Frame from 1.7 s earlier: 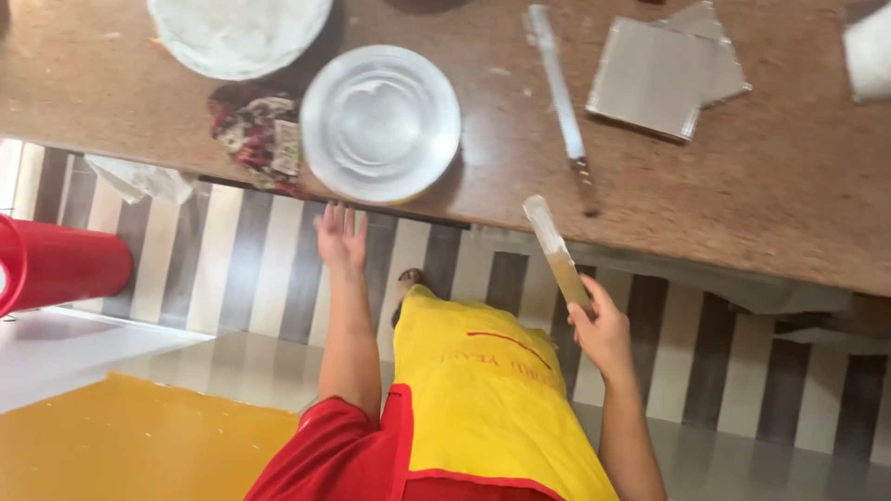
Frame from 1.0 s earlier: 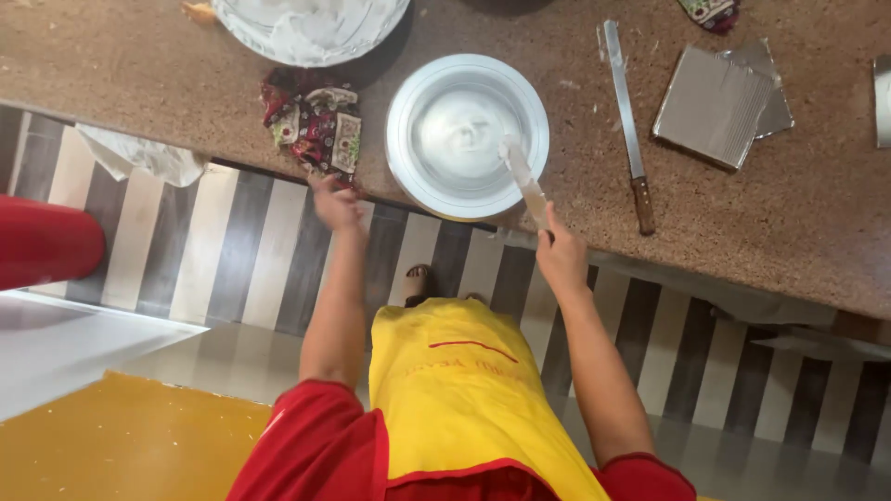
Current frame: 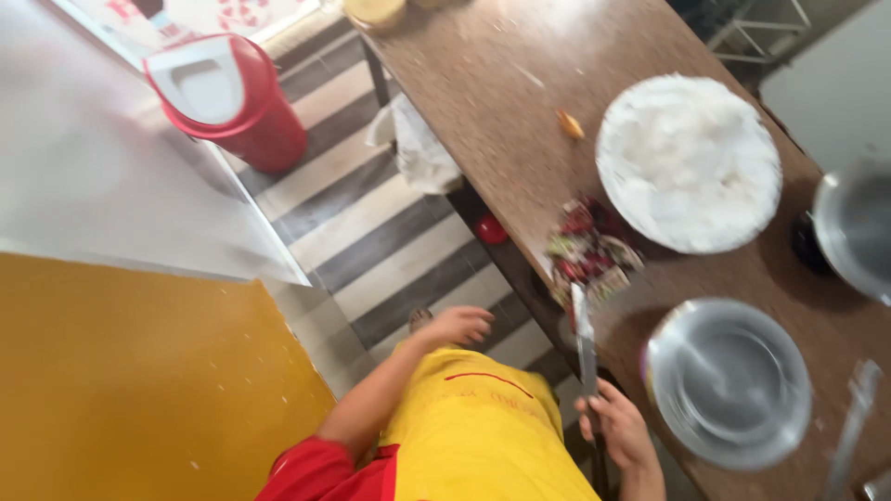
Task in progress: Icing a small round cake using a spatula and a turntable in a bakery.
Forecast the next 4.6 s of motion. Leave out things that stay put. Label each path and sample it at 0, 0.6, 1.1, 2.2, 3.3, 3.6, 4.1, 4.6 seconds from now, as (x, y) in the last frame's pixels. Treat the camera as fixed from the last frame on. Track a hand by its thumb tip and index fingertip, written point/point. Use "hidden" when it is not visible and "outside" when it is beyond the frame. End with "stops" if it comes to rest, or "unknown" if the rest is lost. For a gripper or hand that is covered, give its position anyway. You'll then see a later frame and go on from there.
icing spatula with black handle: (589, 379) outside (419, 58) (544, 224) (716, 401) outside (801, 469) (796, 441)
round metal cake turntable: (728, 383) (728, 383) (728, 383) (728, 383) (728, 383) (747, 337) (732, 339) (740, 342)
small round layered sponge cake: (373, 8) (373, 8) outside (571, 185) (754, 348) (741, 338) stops
left hand: (481, 323)/(492, 318) (329, 220)/(336, 222) (341, 23)/(338, 16) (494, 143)/(480, 139) (762, 349)/(809, 280) (732, 365)/(755, 302) (704, 329)/(696, 326) (724, 321)/(711, 324)
right hand: (595, 399)/(585, 379) (432, 8)/outside (429, 63)/(424, 68) (538, 239)/(543, 236) (718, 415)/(703, 409) outside (788, 465)/(804, 456) (769, 446)/(794, 444)

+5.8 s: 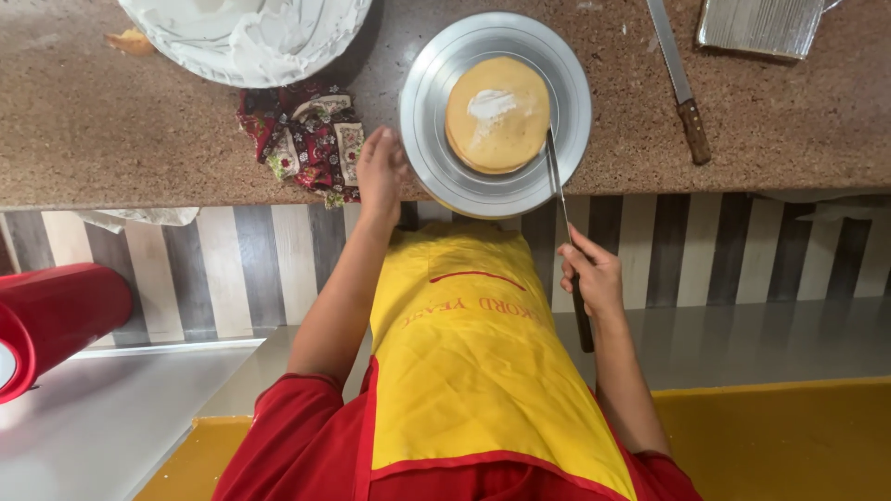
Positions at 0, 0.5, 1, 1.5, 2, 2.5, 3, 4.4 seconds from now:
icing spatula with black handle: (567, 234) (570, 233) (535, 231) (536, 246) (550, 269) (549, 262) (465, 241) (392, 207)
round metal cake turntable: (494, 116) (489, 118) (480, 114) (492, 103) (512, 122) (499, 121) (473, 135) (473, 135)
small round layered sponge cake: (497, 116) (497, 116) (506, 116) (506, 105) (564, 122) stops
red patterned cloth: (302, 139) (302, 139) (302, 139) (302, 139) (302, 139) (302, 139) (313, 149) (300, 159)
left hand: (389, 134)/(390, 126) (395, 143)/(399, 130) (397, 149)/(403, 135) (403, 137)/(415, 131) (419, 254)/(420, 254) (398, 141)/(412, 139) (281, 164)/(285, 164) (283, 131)/(279, 124)
right hand: (568, 249)/(569, 226) (577, 261)/(582, 238) (544, 241)/(536, 231) (552, 267)/(550, 255) (563, 287)/(558, 275) (564, 280)/(558, 267) (487, 254)/(480, 242) (421, 218)/(409, 202)

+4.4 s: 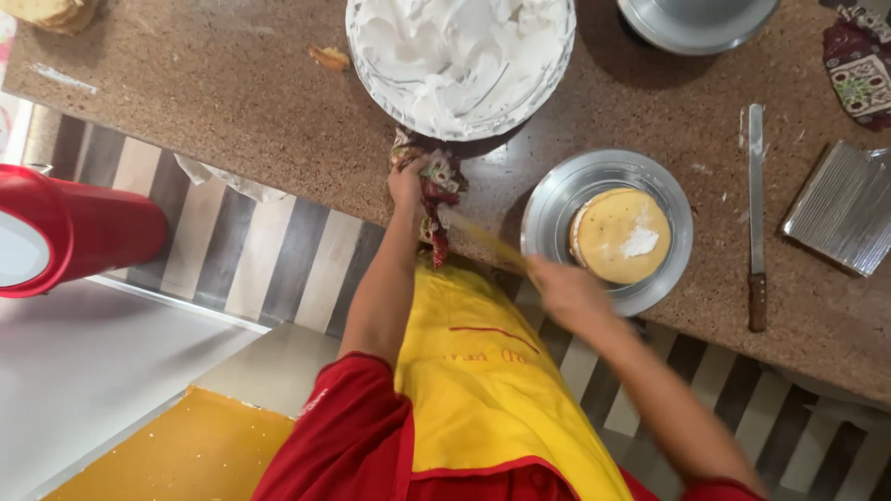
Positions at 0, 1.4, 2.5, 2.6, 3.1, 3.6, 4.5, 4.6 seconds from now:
icing spatula with black handle: (515, 260) (719, 326) (569, 126) (552, 133) (543, 126) (514, 165) (698, 355) (680, 337)
round metal cake turntable: (607, 232) (675, 234) (665, 244) (665, 244) (665, 244) (665, 244) (677, 239) (680, 243)
red patterned cloth: (430, 188) (487, 198) stops
left hand: (421, 159)/(416, 151) (582, 216)/(583, 196) (451, 151)/(450, 135) (449, 151)/(449, 134) (438, 146)/(439, 126) (446, 158)/(449, 143) (591, 229)/(597, 220) (600, 234)/(602, 234)
right hand: (541, 278)/(530, 261) (692, 351)/(719, 335) (572, 122)/(565, 110) (565, 141)/(557, 131) (532, 114)/(528, 102) (522, 169)/(516, 156) (672, 381)/(692, 369) (662, 368)/(682, 356)

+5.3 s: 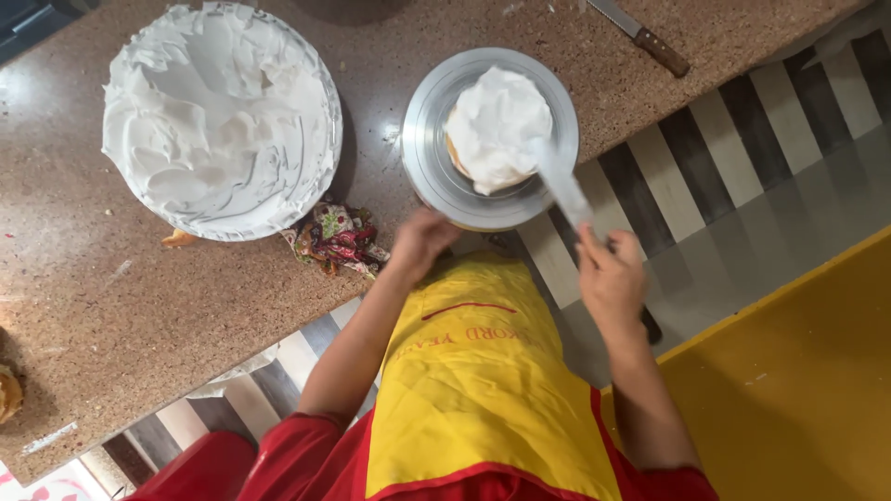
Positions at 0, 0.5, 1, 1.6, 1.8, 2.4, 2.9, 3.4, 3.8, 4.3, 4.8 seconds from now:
icing spatula with black handle: (582, 223) (560, 218) (564, 213) (558, 212) (557, 207) (566, 216) (507, 262) (328, 224) (325, 199) (352, 189) (420, 83)
round metal cake turntable: (490, 139) (488, 137) (484, 136) (496, 138) (497, 137) (516, 141) (501, 138) (436, 173) (436, 173) (436, 173) (442, 155)
left hand: (435, 216)/(441, 211) (414, 199)/(429, 205) (447, 243)/(451, 247) (418, 221)/(424, 221) (472, 259)/(474, 259) (425, 209)/(429, 220) (449, 214)/(429, 162) (299, 252)/(281, 236) (331, 240)/(314, 222) (330, 246)/(312, 231) (460, 206)/(465, 191)
right hand: (573, 249)/(576, 225) (563, 248)/(566, 225) (562, 241)/(562, 218) (558, 241)/(562, 219) (556, 238)/(561, 213) (560, 244)/(567, 220) (541, 300)/(527, 275) (371, 233)/(341, 220) (330, 190)/(324, 181) (353, 187)/(350, 185) (427, 93)/(430, 78)

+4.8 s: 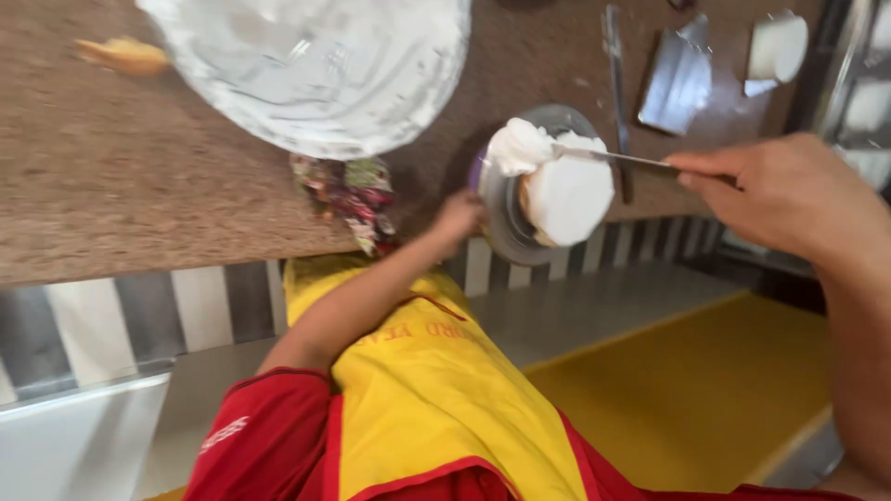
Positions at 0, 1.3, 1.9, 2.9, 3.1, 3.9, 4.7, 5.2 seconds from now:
icing spatula with black handle: (661, 166) (627, 186) (607, 192) (461, 114) (563, 118) (627, 195) (596, 211) (588, 187)
round metal cake turntable: (543, 184) (545, 176) (543, 163) (552, 191) (542, 173) (534, 164) (529, 157) (531, 156)
left hand: (485, 214)/(489, 202) (500, 237)/(504, 214) (490, 186)/(499, 172) (519, 252)/(520, 232) (484, 203)/(491, 195) (478, 171)/(488, 156) (471, 159)/(475, 136) (482, 186)/(490, 178)
right hand: (676, 183)/(664, 165) (626, 189)/(608, 172) (619, 204)/(610, 186) (469, 111)/(456, 105) (579, 117)/(565, 110) (614, 203)/(596, 190) (594, 219)/(579, 199) (585, 192)/(580, 180)

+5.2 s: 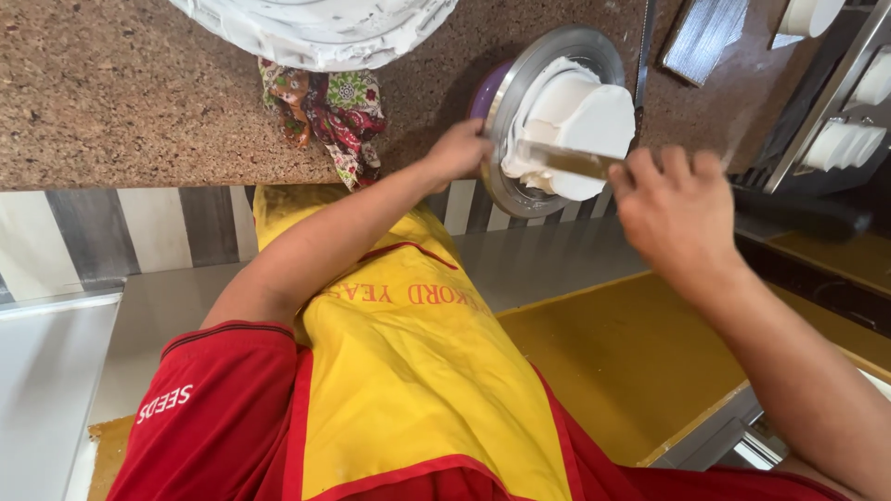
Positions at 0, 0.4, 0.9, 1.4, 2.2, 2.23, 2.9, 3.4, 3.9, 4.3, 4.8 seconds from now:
icing spatula with black handle: (633, 175) (637, 181) (648, 141) (641, 183) (647, 177) (647, 176) (634, 190) (381, 96) (405, 170) (543, 237) (529, 223)
round metal cake turntable: (554, 121) (550, 119) (553, 115) (546, 126) (551, 112) (552, 111) (543, 107) (539, 104) (539, 104) (522, 85) (525, 75)
left hand: (495, 149)/(503, 140) (488, 119)/(496, 106) (493, 133)/(499, 123) (488, 130)/(487, 105) (470, 135)/(477, 116) (469, 153)/(480, 137) (440, 127)/(451, 103) (290, 81)/(278, 21) (306, 57)/(295, 2) outside (383, 93)/(389, 96)
right hand: (629, 181)/(624, 166) (622, 180)/(622, 168) (634, 153)/(635, 143) (625, 185)/(628, 180) (621, 188)/(621, 174) (622, 189)/(621, 174) (611, 195)/(618, 191) (393, 145)/(385, 105) (416, 182)/(409, 170) (538, 254)/(552, 235) (527, 240)/(537, 218)

